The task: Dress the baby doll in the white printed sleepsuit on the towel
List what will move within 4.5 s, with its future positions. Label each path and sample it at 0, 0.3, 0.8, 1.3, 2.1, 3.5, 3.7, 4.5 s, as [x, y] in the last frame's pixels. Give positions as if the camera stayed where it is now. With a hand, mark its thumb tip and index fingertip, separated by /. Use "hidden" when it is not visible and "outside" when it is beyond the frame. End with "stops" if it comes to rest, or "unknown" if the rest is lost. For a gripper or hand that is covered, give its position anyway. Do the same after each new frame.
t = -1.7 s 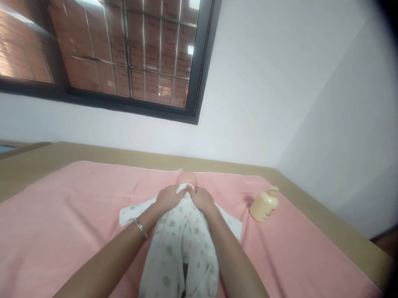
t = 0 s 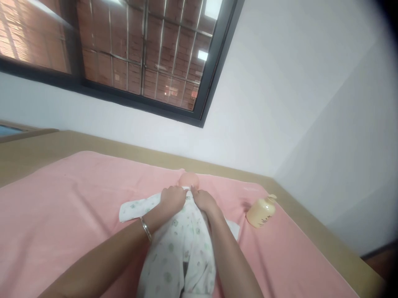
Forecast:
left hand: [186, 192]/[181, 198] [183, 191]/[180, 199] [185, 189]/[179, 197] [187, 189]/[181, 194] [185, 193]/[180, 198] [186, 195]/[181, 199] [187, 190]/[182, 192] [188, 190]/[182, 190]

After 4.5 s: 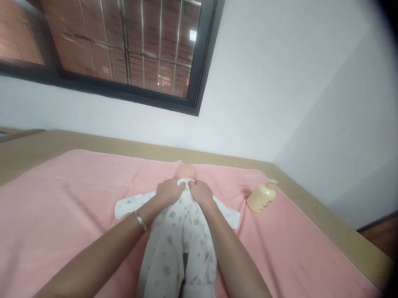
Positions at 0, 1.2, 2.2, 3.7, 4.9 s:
left hand: [184, 182]/[179, 182] [184, 185]/[178, 188] [179, 189]/[179, 192] [177, 195]/[176, 198] [182, 181]/[178, 186]

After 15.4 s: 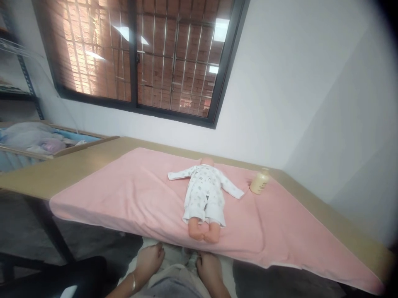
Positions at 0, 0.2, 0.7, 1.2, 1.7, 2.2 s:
left hand: [162, 249]/[159, 254] [161, 249]/[160, 254] [156, 251]/[154, 258] [156, 253]/[154, 260] [160, 247]/[158, 252] [163, 246]/[161, 250]

